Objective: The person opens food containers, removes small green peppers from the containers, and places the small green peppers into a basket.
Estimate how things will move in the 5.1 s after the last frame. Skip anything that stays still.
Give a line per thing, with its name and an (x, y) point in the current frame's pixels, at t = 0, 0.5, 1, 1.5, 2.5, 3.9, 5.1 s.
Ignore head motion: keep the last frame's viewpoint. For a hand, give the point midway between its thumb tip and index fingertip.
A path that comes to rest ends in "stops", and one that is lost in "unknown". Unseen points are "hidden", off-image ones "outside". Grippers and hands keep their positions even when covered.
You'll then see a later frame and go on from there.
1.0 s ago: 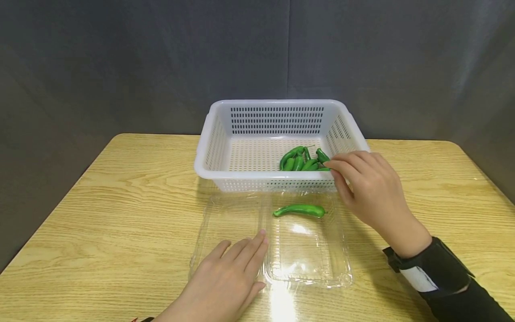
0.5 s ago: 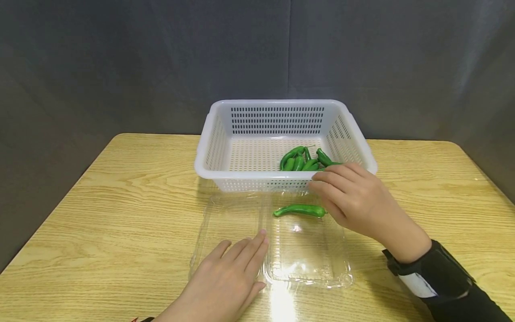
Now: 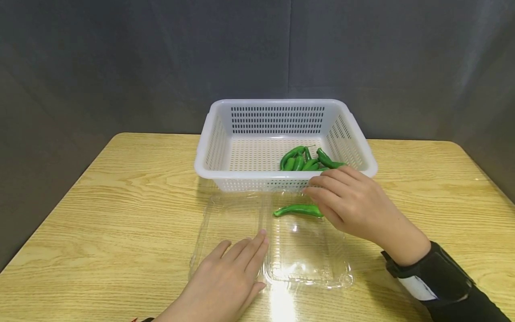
right hand: (307, 190) (303, 196) (302, 201) (302, 205) (302, 210) (301, 207) (299, 199)

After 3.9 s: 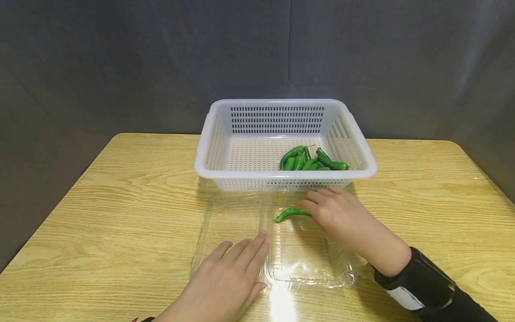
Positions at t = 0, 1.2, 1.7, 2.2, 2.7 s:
small green pepper: (301, 211) (299, 198) (297, 195) (298, 182) hidden
right hand: (301, 207) (299, 198) (299, 197) (306, 186) unknown

